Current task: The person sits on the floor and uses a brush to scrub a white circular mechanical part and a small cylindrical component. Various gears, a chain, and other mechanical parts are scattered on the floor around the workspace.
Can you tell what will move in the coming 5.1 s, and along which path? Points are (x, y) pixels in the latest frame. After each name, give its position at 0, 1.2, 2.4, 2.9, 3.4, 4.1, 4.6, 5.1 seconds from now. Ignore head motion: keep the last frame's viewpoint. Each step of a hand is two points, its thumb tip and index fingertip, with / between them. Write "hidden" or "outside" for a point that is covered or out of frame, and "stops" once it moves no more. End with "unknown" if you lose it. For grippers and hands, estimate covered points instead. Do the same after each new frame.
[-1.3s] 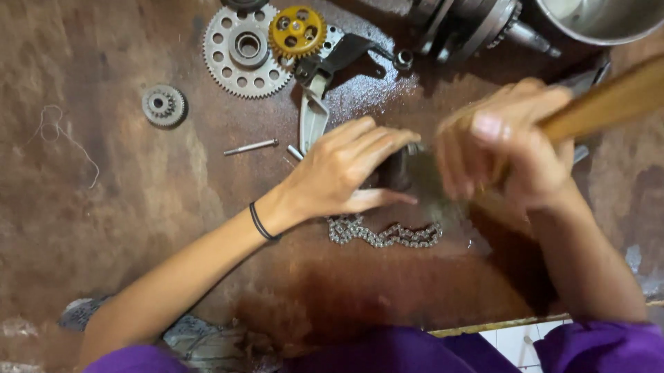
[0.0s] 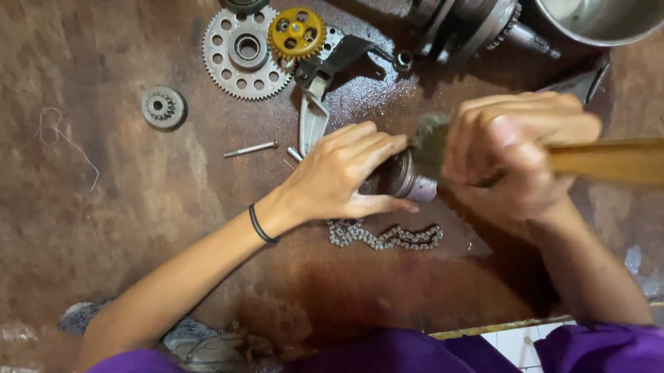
wooden brush with red-tipped handle: (560, 159) (553, 163) (563, 152) (552, 143) (541, 133) (540, 124) (541, 131) (531, 106)
small metal piston: (407, 178) (398, 172) (406, 167) (401, 176) (401, 150) (397, 162) stops
left hand: (409, 217)/(404, 137) (409, 209)/(404, 136) (412, 208)/(407, 133) (414, 213)/(409, 140) (401, 188)/(402, 117) (408, 198)/(403, 126) stops
right hand: (505, 119)/(482, 170) (470, 129)/(480, 187) (481, 149)/(508, 208) (466, 120)/(491, 179) (471, 116)/(476, 177) (475, 113)/(485, 170) (478, 111)/(473, 169) (473, 78)/(468, 139)

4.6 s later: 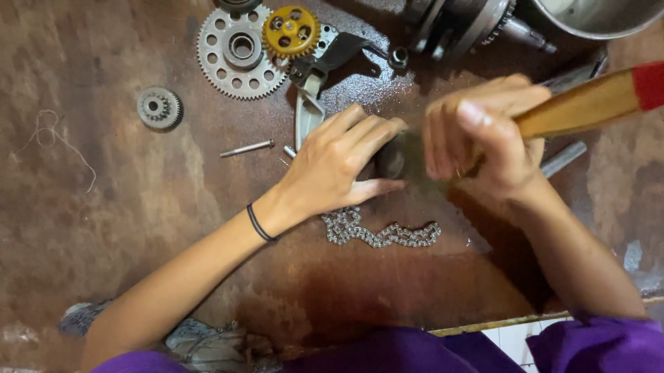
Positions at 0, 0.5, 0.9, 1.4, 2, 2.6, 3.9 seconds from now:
wooden brush with red-tipped handle: (534, 122) (524, 97) (528, 134) (524, 119) (527, 85) (534, 141) (481, 213)
small metal piston: (391, 157) (395, 155) (391, 160) (391, 157) (404, 167) (392, 157) (394, 152)
right hand: (471, 103)/(468, 162) (466, 70)/(462, 133) (463, 112)/(470, 169) (464, 90)/(460, 155) (474, 62)/(463, 130) (474, 100)/(463, 159) (416, 185)/(445, 198)

